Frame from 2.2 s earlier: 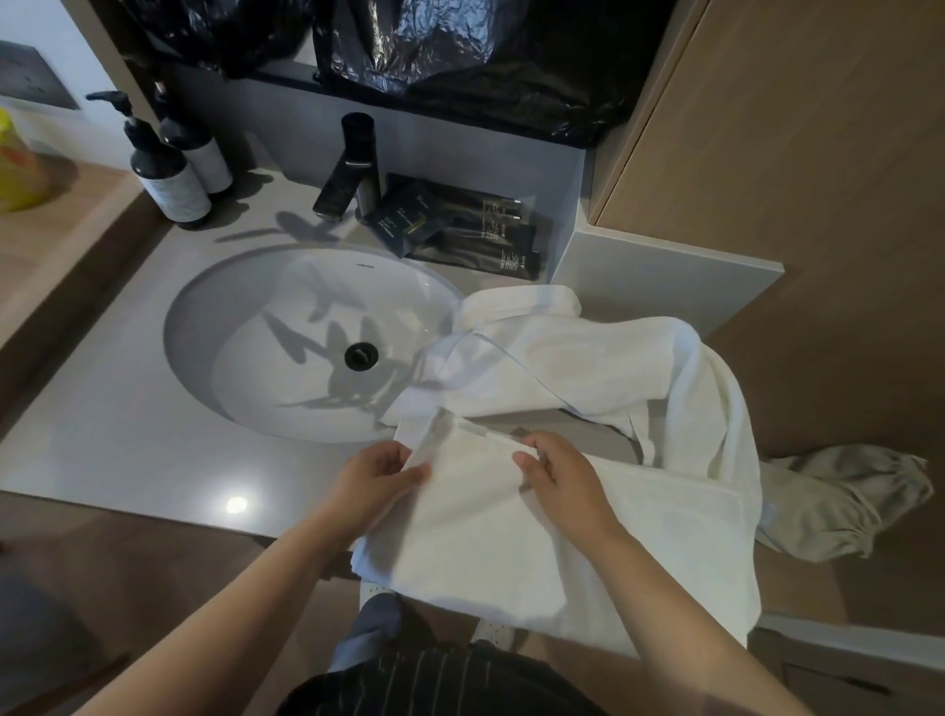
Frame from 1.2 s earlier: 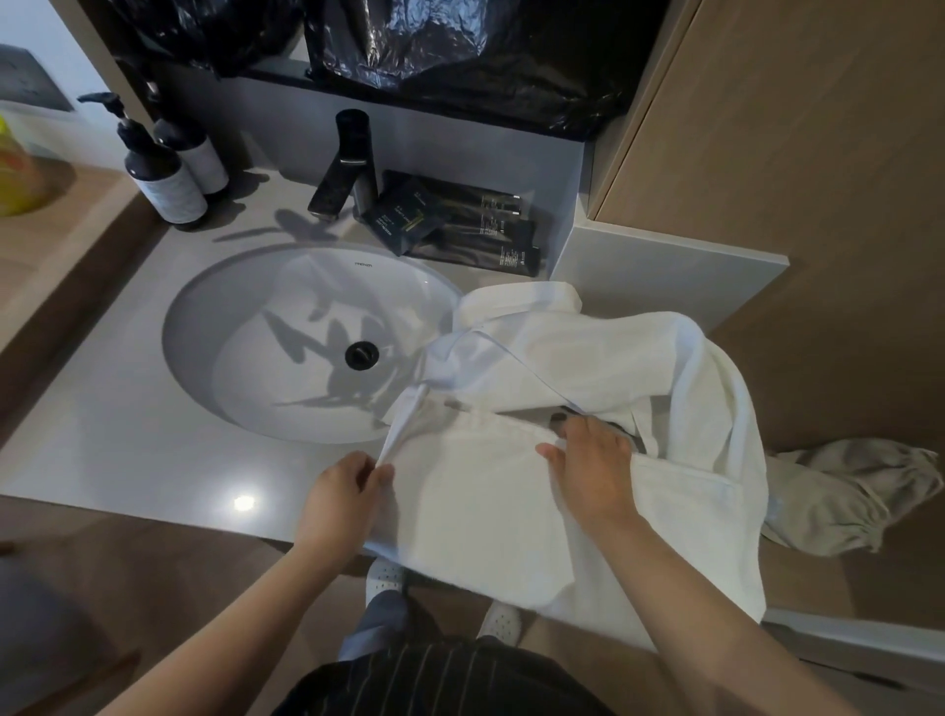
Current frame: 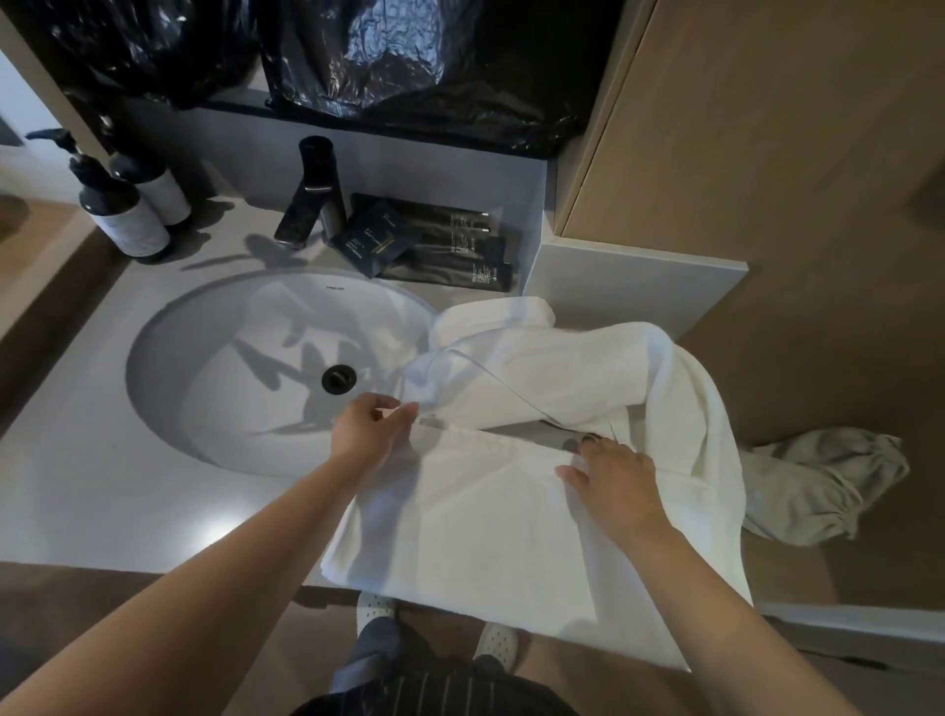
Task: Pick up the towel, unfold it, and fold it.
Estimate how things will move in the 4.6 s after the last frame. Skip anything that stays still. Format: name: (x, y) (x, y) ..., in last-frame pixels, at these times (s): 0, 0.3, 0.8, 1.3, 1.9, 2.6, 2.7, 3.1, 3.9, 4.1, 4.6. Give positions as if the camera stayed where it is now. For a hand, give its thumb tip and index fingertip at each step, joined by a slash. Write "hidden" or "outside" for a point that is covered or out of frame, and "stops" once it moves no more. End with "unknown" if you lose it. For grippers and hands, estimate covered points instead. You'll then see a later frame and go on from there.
white folded towel: (520, 539) (513, 545) (516, 551) (558, 299) (568, 352) (558, 397) (558, 397) (554, 400) (568, 376) (640, 311) outside
left hand: (414, 403)/(401, 413) (409, 424)/(397, 426) (441, 441)/(417, 442) (421, 224)/(409, 227) (452, 383)/(438, 385) (495, 431)/(482, 423) (513, 382)/(507, 371) (571, 328)/(550, 302) (615, 291)/(601, 303) (673, 202)/(669, 215) unknown
right hand: (561, 459)/(579, 452) (571, 463)/(590, 457) (581, 469)/(588, 462) (643, 231)/(651, 224) (648, 368)/(660, 368) (651, 440)/(643, 470) (643, 439)/(633, 476) (635, 434)/(612, 455) (687, 393)/(684, 383) (806, 331)/(781, 333) unknown

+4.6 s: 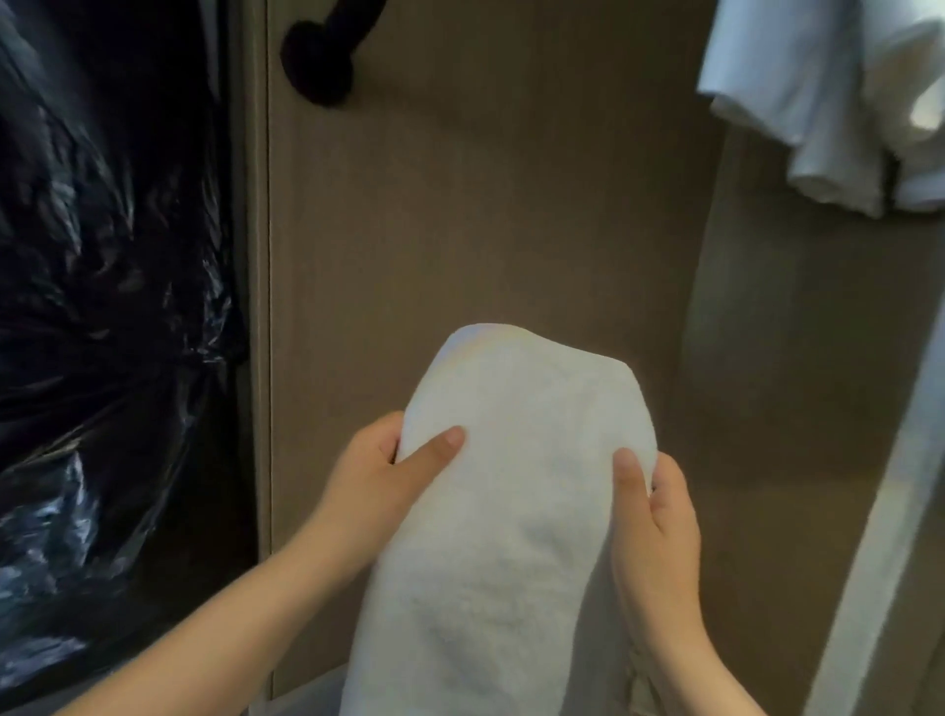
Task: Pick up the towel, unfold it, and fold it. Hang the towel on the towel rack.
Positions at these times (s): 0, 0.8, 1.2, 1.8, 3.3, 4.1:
white folded towel: (509, 539) (706, 315) (769, 181) outside (646, 29) outside
left hand: (459, 426)/(454, 436) (689, 176)/(631, 185) outside unknown
right hand: (630, 454)/(611, 454) (781, 219)/(755, 248) (905, 19)/(823, 79) outside outside outside

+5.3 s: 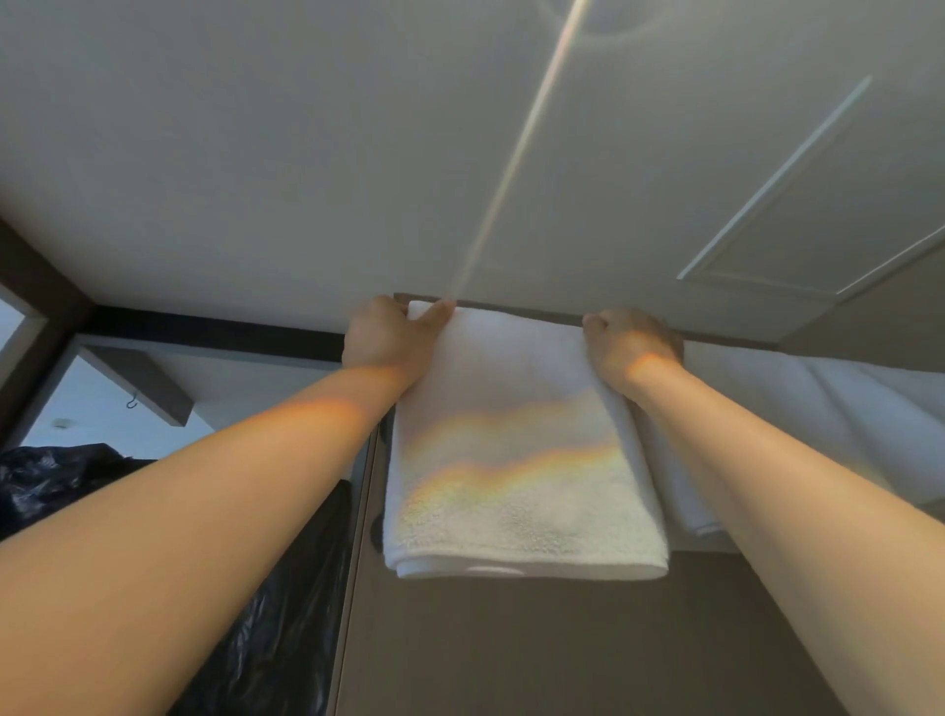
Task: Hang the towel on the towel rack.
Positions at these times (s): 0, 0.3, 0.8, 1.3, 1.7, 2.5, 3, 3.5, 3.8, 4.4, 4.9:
white folded towel: (517, 443) (520, 443) (518, 445) (520, 422) (514, 396) (513, 409) (516, 411) (515, 420) stops
left hand: (447, 296)/(423, 336) (451, 294)/(400, 329) (427, 364)/(419, 400) (433, 333)/(414, 374) (432, 308)/(397, 341) (456, 413)/(453, 442) (460, 432)/(447, 445) (457, 476)/(452, 493) (455, 480)/(442, 491) (448, 433)/(421, 439) (457, 406)/(437, 414)
right hand: (600, 306)/(598, 328) (578, 310)/(588, 333) (622, 385)/(634, 432) (602, 336)/(627, 376) (582, 305)/(617, 334) (569, 425)/(574, 450) (583, 455)/(572, 464) (591, 467)/(584, 493) (579, 458)/(570, 457) (576, 482)/(563, 504) (612, 477)/(649, 506)

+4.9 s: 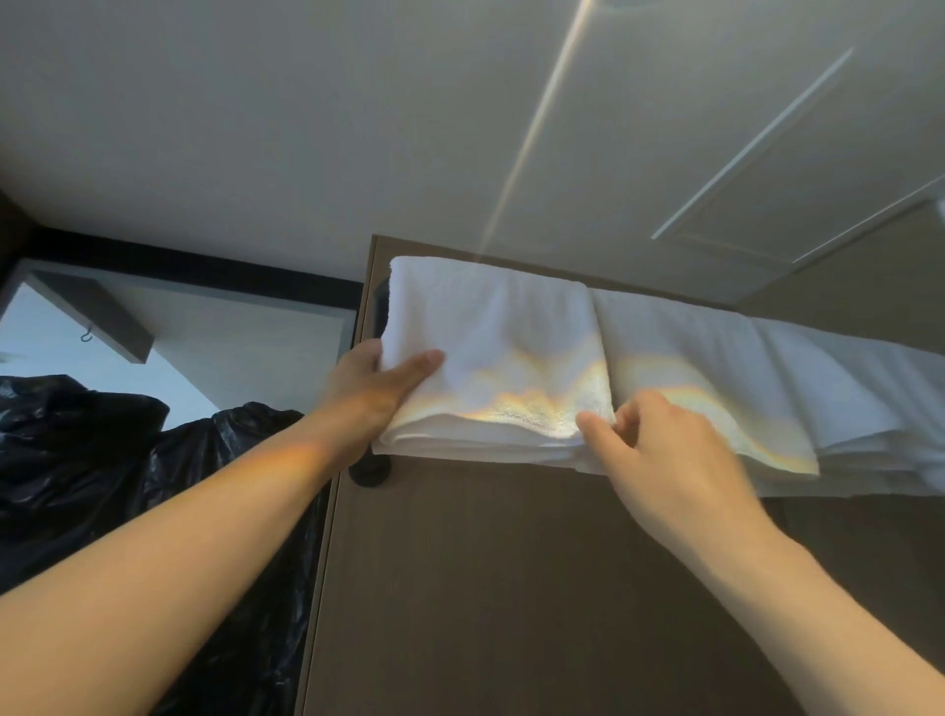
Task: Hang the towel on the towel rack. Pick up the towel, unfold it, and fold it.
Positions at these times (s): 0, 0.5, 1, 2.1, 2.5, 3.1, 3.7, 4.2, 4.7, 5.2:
left hand: (442, 347)/(421, 354) (440, 353)/(420, 354) (444, 374)/(417, 359) (440, 396)/(423, 406) (392, 547)/(382, 516) outside unknown
right hand: (581, 414)/(610, 440) (470, 306)/(492, 253) (452, 313)/(487, 263) (481, 380)/(499, 316) (490, 564)/(495, 536) outside outside outside outside outside

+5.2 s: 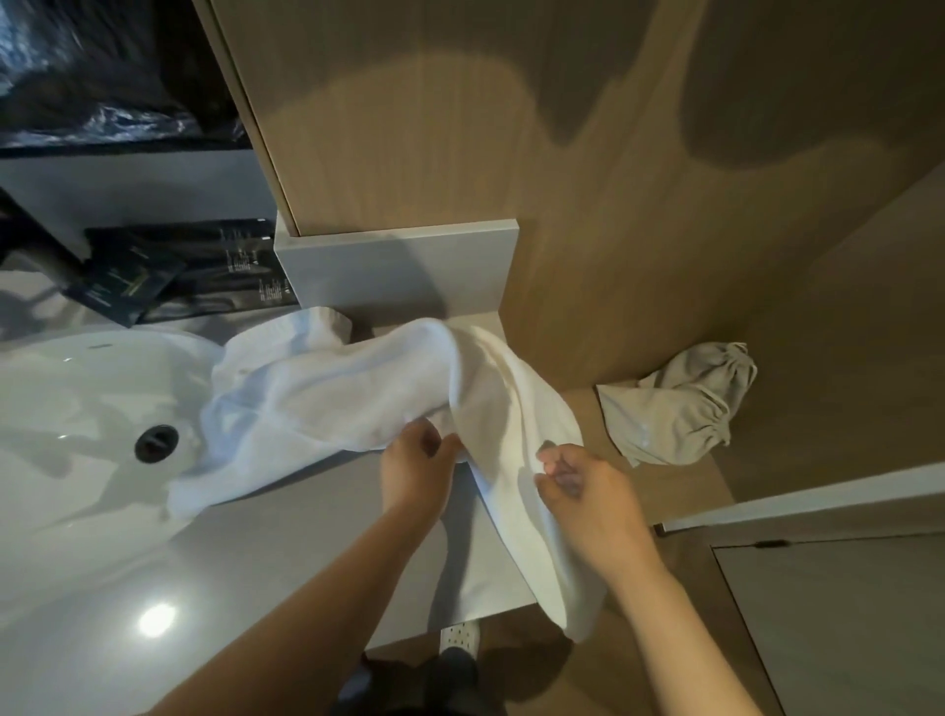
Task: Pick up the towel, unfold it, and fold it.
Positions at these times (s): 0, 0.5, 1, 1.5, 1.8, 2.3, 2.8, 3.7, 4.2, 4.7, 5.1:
white bath towel: (413, 387) (391, 432) (397, 481) (435, 513) (416, 557) (364, 590) (371, 543) (349, 328) (318, 381) (365, 346) (423, 339)
left hand: (452, 438)/(439, 457) (394, 475)/(386, 491) (341, 431)/(347, 433) (309, 388)/(332, 400) (290, 409)/(311, 421) (231, 414)/(253, 427) (176, 271)/(207, 289) outside outside outside outside
right hand: (540, 472)/(536, 453) (429, 448)/(471, 402) (484, 393)/(479, 410) (563, 449)/(563, 448) (442, 395)/(443, 347) (323, 410)/(360, 412) (447, 286)/(494, 307) outside (406, 126)/(482, 196) (472, 8)/(568, 106) (592, 42)/(668, 96)

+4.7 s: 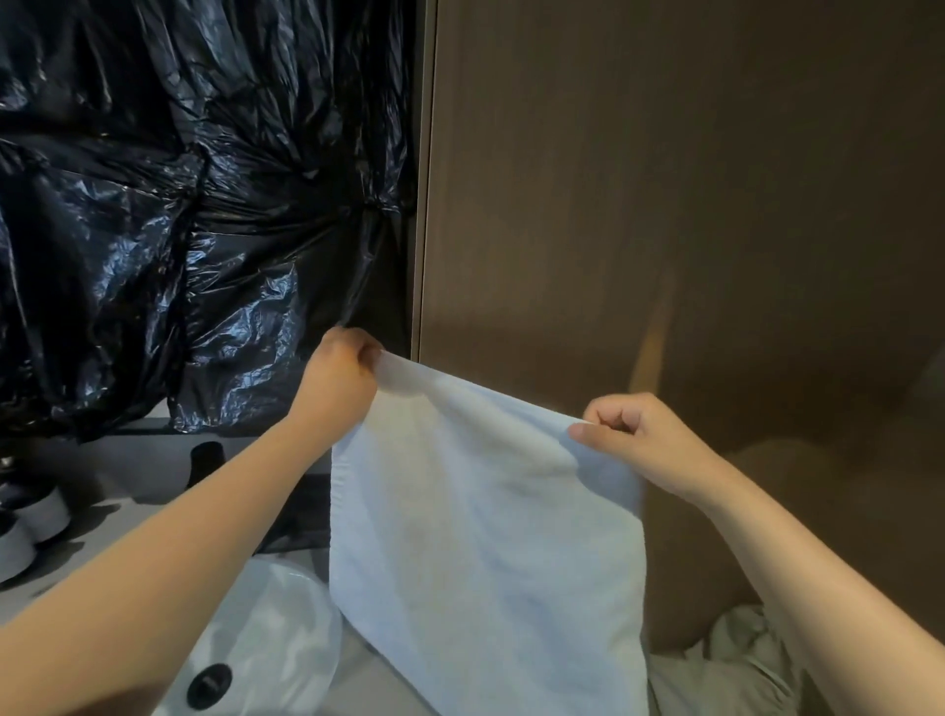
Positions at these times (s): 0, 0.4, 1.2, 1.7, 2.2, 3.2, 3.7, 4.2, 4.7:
white bath towel: (495, 568) (523, 567) (504, 581) (475, 592) (501, 559) (493, 589) (476, 581) (461, 573) (466, 567)
left hand: (363, 342)/(375, 345) (384, 362)/(393, 364) (512, 457)/(503, 383) (448, 413)/(448, 426) (398, 336)/(394, 346) (515, 441)/(536, 422) (440, 372)/(436, 382) (411, 377)/(407, 383) (408, 364)/(399, 365)
right hand: (563, 425)/(600, 453) (604, 419)/(643, 445) (521, 422)/(557, 442) (543, 450)/(603, 471) (600, 414)/(650, 449) (528, 400)/(570, 449) (603, 443)/(652, 480) (622, 458)/(633, 469) (663, 425)/(659, 439)

